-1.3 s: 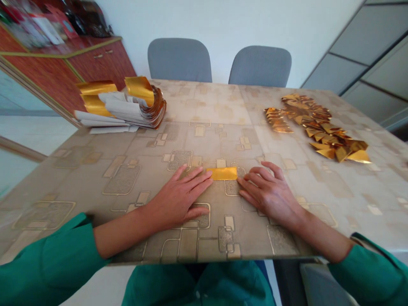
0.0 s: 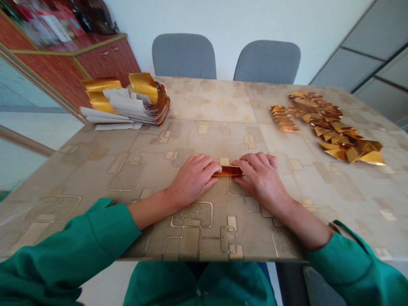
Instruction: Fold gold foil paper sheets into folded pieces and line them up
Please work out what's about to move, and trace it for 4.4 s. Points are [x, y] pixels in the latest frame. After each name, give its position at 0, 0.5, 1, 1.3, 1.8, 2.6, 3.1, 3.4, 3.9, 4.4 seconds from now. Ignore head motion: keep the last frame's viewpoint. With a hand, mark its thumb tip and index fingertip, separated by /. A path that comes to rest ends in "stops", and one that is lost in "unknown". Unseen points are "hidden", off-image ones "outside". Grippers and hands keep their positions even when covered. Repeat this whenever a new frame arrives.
left hand: [218, 176]/[217, 174] [217, 186]/[214, 185] [218, 182]/[215, 183] [219, 180]/[212, 181] [217, 181]/[209, 181] [215, 180]/[207, 179] [226, 190]/[228, 186] [223, 200]/[230, 187] [221, 201]/[228, 187] [210, 197]/[212, 187]
right hand: [236, 174]/[233, 166] [235, 187]/[236, 187] [235, 181]/[235, 184] [234, 181]/[239, 186] [235, 181]/[240, 183] [234, 182]/[240, 184] [235, 182]/[240, 183] [236, 178]/[237, 177] [239, 193]/[233, 190] [233, 194]/[227, 186]

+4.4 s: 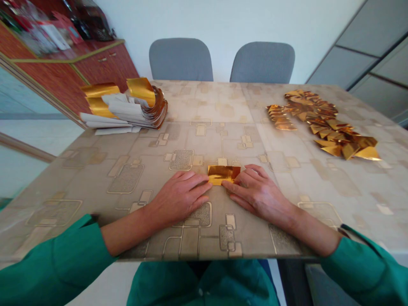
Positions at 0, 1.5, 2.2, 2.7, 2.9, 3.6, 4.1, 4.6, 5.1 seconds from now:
gold foil paper sheet: [224, 175] [223, 175] [225, 181] [225, 178] [225, 179] [226, 180] [227, 185] stops
left hand: [209, 197]/[211, 187] [211, 195]/[213, 187] [215, 198]/[217, 191] [218, 201]/[221, 188] [217, 203]/[216, 195] [211, 196]/[204, 201] [220, 206]/[224, 191] [219, 207]/[222, 192] [214, 199]/[217, 196]
right hand: [232, 193]/[225, 186] [238, 185]/[237, 185] [232, 176]/[234, 174] [235, 182]/[233, 181] [230, 184]/[230, 184] [239, 188]/[234, 187] [247, 193]/[233, 190] [234, 209]/[227, 191] [244, 194]/[247, 193]

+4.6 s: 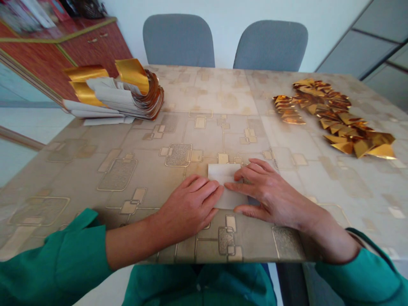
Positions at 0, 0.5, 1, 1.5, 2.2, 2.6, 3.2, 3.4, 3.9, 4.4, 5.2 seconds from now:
left hand: [218, 207]/[222, 191] [213, 199]/[216, 195] [219, 198]/[219, 195] [217, 181]/[216, 161] [219, 180]/[224, 166] [221, 186]/[224, 177] [215, 181]/[224, 175] [218, 183]/[224, 182] [223, 202]/[226, 188] [219, 206]/[222, 190] [222, 195]/[223, 195]
right hand: [235, 210]/[227, 189] [246, 194]/[249, 192] [237, 179]/[242, 181] [231, 186]/[235, 187] [231, 186]/[235, 189] [231, 187]/[232, 188] [232, 185]/[230, 181] [233, 183]/[239, 180] [231, 189]/[229, 180] [242, 176]/[235, 166] [233, 189]/[230, 188]

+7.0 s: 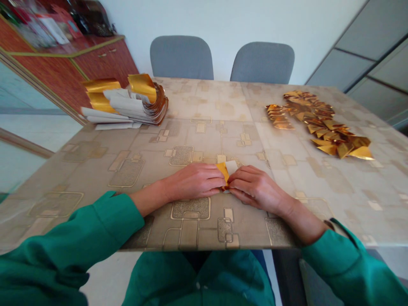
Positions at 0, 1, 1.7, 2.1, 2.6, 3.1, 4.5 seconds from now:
left hand: [223, 188]/[223, 188] [228, 181]/[221, 181] [227, 181]/[221, 181] [227, 181]/[220, 179] [221, 175]/[220, 176] [215, 185]/[221, 182] [222, 192]/[224, 189]
right hand: [231, 190]/[232, 193] [234, 192]/[237, 194] [234, 192]/[235, 196] [233, 192]/[237, 199] [233, 192]/[236, 197] [232, 192]/[234, 196] [239, 197]/[242, 204]

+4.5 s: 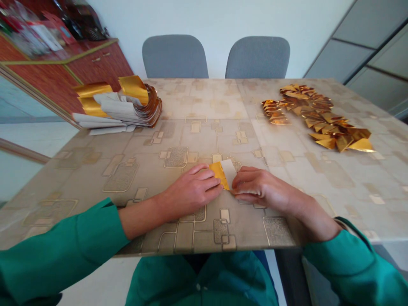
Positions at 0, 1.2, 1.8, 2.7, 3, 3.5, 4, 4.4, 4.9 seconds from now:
gold foil paper sheet: [224, 174] [221, 180] [221, 181] [222, 180] [221, 180] [222, 184] stops
left hand: [218, 192]/[221, 189] [213, 202]/[223, 200] [214, 206]/[226, 197] [215, 208]/[224, 199] [214, 208]/[225, 199] [206, 200]/[211, 197] [208, 192]/[210, 190] [209, 190]/[209, 189] [211, 192]/[210, 193]
right hand: [235, 197]/[238, 203] [228, 191]/[231, 192] [228, 190]/[231, 191] [230, 184]/[231, 170] [227, 188]/[230, 176] [227, 188]/[221, 187] [228, 191]/[221, 190] [227, 194]/[221, 187] [225, 191]/[222, 187]

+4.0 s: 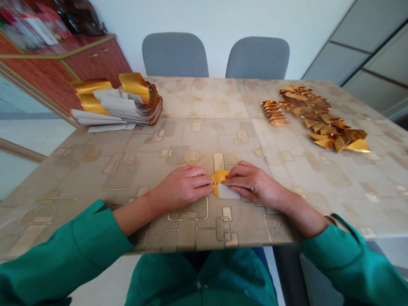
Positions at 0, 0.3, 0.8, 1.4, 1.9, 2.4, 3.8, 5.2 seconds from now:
gold foil paper sheet: [222, 184] [222, 184] [222, 184] [221, 180] [222, 179] [218, 179] [218, 180] [222, 174]
left hand: [210, 190]/[212, 188] [211, 188]/[211, 187] [213, 190]/[212, 191] [220, 199]/[210, 191] [223, 189]/[213, 191] [219, 201]/[218, 193] [215, 222]/[221, 194] [220, 186]/[220, 186]
right hand: [230, 189]/[222, 189] [229, 192]/[222, 186] [227, 189]/[224, 185] [229, 189]/[228, 191] [227, 187]/[232, 192] [225, 184]/[230, 189] [225, 192]/[227, 189] [228, 187]/[226, 187]

